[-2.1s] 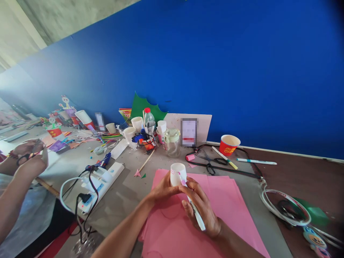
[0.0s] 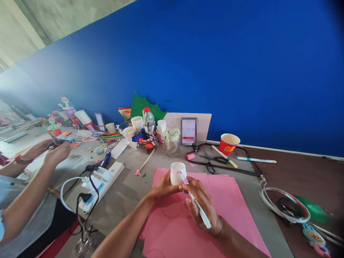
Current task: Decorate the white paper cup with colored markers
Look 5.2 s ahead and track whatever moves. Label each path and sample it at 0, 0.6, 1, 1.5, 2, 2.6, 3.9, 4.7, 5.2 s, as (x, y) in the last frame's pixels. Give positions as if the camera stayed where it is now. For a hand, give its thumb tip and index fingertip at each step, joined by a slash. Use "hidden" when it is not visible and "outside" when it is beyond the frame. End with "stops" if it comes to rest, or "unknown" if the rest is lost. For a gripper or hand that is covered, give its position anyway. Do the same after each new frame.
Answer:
left hand: (186, 187)/(183, 179) (187, 187)/(184, 180) (183, 187)/(184, 182) (181, 187)/(185, 178) (180, 187)/(186, 180) (180, 185)/(183, 178) (185, 184)/(181, 179) (183, 185)/(181, 178) (182, 185)/(183, 176)

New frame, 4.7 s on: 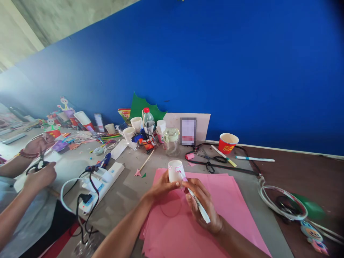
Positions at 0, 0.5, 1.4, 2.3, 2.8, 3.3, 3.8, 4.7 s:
pink marker with white barrel: (195, 198) (198, 196) (193, 201) (198, 195) (196, 198) (204, 187) (194, 184) (196, 189)
right hand: (189, 194)/(181, 184) (192, 191)/(184, 182) (186, 197)/(178, 185) (192, 191)/(184, 182) (190, 194)/(182, 184) (198, 184)/(195, 170) (184, 184)/(189, 170) (187, 189)/(187, 176)

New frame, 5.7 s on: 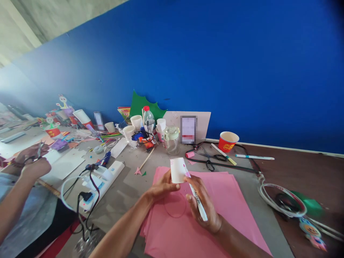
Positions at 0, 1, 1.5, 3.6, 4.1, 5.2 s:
left hand: (181, 188)/(186, 171) (177, 179)/(183, 169) (179, 181)/(180, 169) (170, 166)/(180, 167) (172, 168)/(180, 167) (171, 167)/(178, 168)

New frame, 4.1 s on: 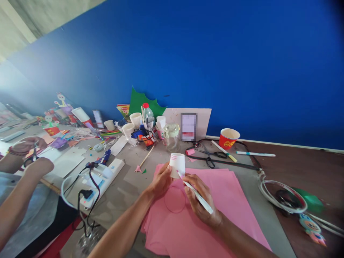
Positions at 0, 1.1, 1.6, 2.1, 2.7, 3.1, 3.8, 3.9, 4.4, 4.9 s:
white paper cup with pink drawings: (177, 165) (177, 164) (177, 165) (175, 163) (174, 163) (173, 162) (174, 163) (175, 164) (184, 176) (189, 171)
pink marker with white barrel: (196, 193) (197, 193) (198, 192) (200, 190) (201, 188) (201, 189) (207, 182) (208, 181) (204, 174) (204, 173)
left hand: (172, 165)/(180, 164) (171, 164)/(178, 166) (171, 165)/(176, 167) (169, 163)/(174, 164) (167, 162)/(174, 163) (165, 161)/(174, 162) (167, 163)/(173, 163) (168, 164)/(174, 164) (176, 176)/(184, 170) (169, 164)/(169, 159)
right hand: (187, 187)/(182, 182) (189, 188)/(183, 180) (189, 186)/(184, 180) (192, 184)/(186, 178) (193, 181)/(188, 176) (193, 182)/(188, 178) (201, 176)/(197, 163) (201, 174)/(198, 163) (192, 174)/(198, 161) (190, 173)/(198, 160)

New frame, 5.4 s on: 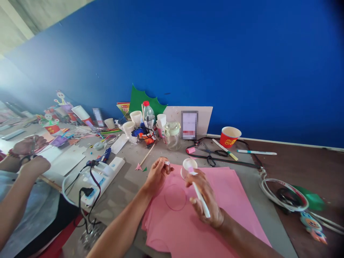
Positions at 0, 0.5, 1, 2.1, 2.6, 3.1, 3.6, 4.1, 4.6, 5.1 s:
pink marker with white barrel: (199, 195) (188, 196) (187, 196) (186, 194) (183, 187) (181, 186) (178, 182) (179, 184) (164, 170) (169, 154)
white marker cap: (167, 163) (170, 169) (173, 173) (172, 171) (171, 165) (168, 164) (168, 163) (168, 165) (157, 156) (159, 155)
left hand: (165, 159)/(167, 164) (168, 161)/(171, 170) (171, 164)/(175, 174) (169, 163)/(174, 170) (175, 169)/(176, 171) (167, 161)/(174, 170) (170, 161)/(173, 170) (169, 163)/(174, 173) (158, 153)/(161, 164) (161, 155)/(160, 151)
right hand: (194, 199)/(187, 177) (184, 196)/(179, 188) (183, 192)/(175, 188) (180, 189)/(173, 189) (179, 190)/(174, 172) (180, 195)/(173, 180) (182, 192)/(172, 188) (180, 192)/(170, 186) (179, 199)/(179, 172) (229, 158)/(232, 149)

